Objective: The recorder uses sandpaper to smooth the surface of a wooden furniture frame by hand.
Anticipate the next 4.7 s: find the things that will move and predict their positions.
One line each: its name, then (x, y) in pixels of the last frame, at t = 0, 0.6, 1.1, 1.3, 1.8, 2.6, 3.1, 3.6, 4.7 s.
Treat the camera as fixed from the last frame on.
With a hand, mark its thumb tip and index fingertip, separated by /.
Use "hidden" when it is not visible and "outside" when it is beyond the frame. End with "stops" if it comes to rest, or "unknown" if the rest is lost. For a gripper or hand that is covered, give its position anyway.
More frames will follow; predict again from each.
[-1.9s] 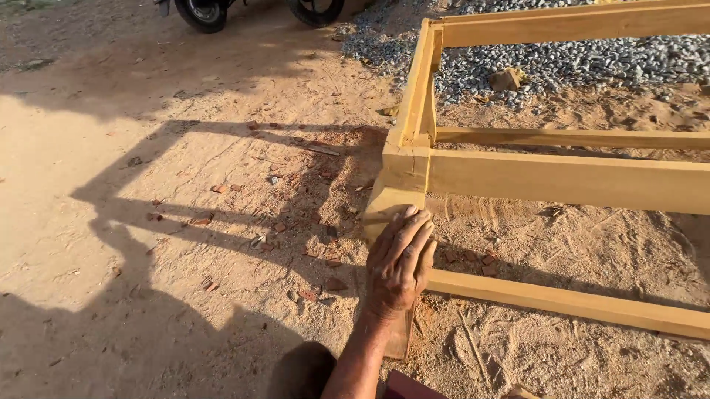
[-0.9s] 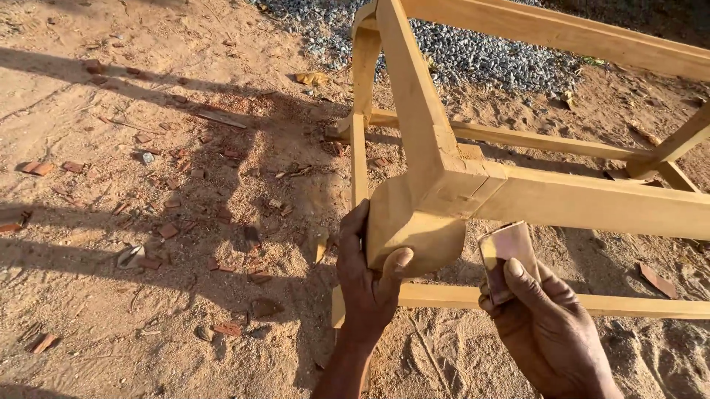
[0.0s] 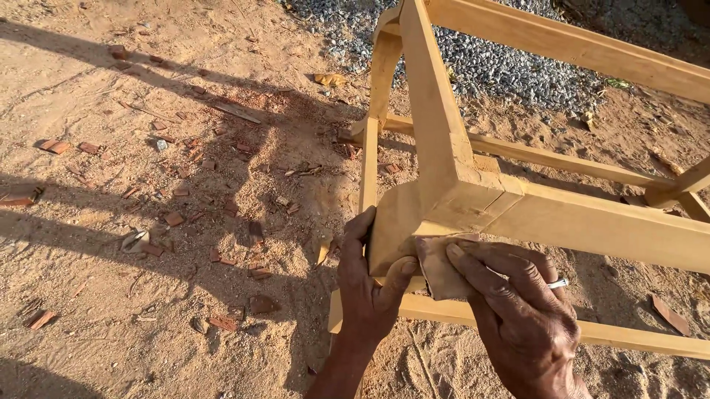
folded piece of sandpaper: (447, 266) (433, 250) (448, 251) (460, 255) (421, 240) (454, 256) (425, 247) (442, 247) (444, 256)
right hand: (463, 278)/(456, 248) (459, 268)/(451, 238) (473, 254)/(457, 230) (478, 259)/(465, 234) (460, 252)/(448, 228) (475, 261)/(461, 234) (465, 260)/(450, 235) (464, 256)/(453, 232) (475, 258)/(458, 236)

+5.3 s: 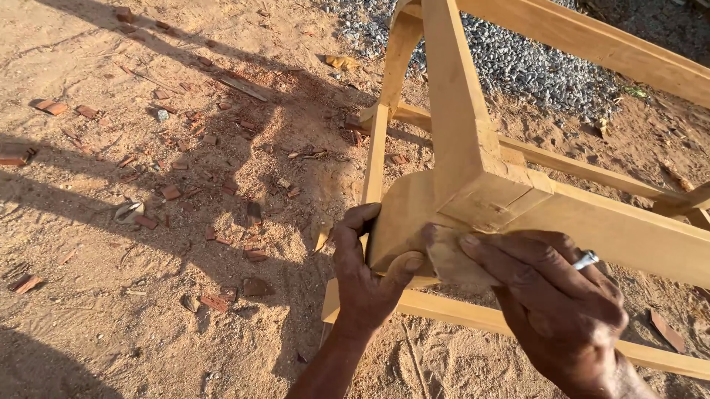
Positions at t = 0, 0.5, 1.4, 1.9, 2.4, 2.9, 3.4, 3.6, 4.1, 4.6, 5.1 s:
folded piece of sandpaper: (457, 255) (440, 244) (453, 255) (455, 257) (413, 234) (455, 256) (418, 232) (455, 247) (433, 265) (441, 250) (483, 264)
left hand: (418, 262)/(372, 209) (417, 262)/(371, 210) (416, 260)/(370, 210) (413, 259)/(370, 208) (416, 260)/(370, 206) (412, 263)/(371, 204) (412, 256)/(368, 205) (411, 263)/(371, 207) (412, 261)/(370, 207) (356, 253)/(368, 204) (363, 245)/(369, 203)
right hand: (487, 264)/(478, 241) (478, 260)/(467, 236) (485, 266)/(468, 242) (477, 265)/(466, 241) (465, 253)/(448, 227) (476, 251)/(461, 233) (468, 248)/(450, 225) (475, 248)/(458, 227) (476, 269)/(463, 247) (479, 257)/(464, 235) (499, 259)/(491, 238)

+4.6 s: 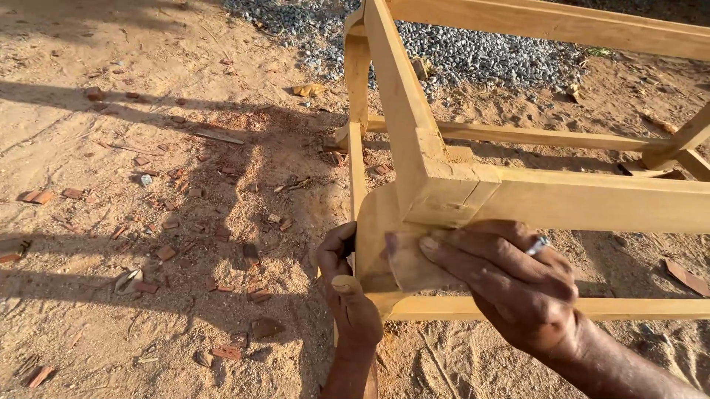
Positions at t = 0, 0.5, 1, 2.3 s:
folded piece of sandpaper: (418, 260) (463, 265) (480, 259) (454, 263)
right hand: (457, 259)/(435, 243) (478, 256)/(462, 239) (477, 260)/(474, 247) (483, 270)/(464, 239)

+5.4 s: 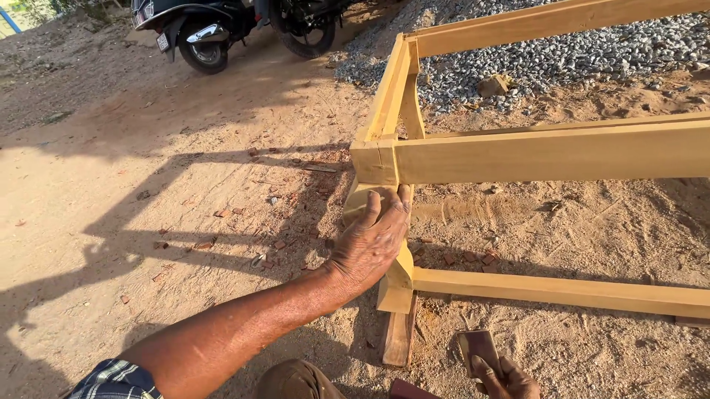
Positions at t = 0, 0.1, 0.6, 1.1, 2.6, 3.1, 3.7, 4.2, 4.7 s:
folded piece of sandpaper: hidden (478, 351) (483, 350) (477, 342) (424, 204) (395, 173) (397, 173) (398, 172) (392, 168)
left hand: (392, 234)/(398, 197) (392, 243)/(392, 204) (380, 234)/(394, 204) (383, 234)/(380, 200) (373, 245)/(363, 226) (352, 224)/(319, 204) (368, 224)/(342, 202) (372, 226)/(347, 204) (373, 227)/(349, 205)

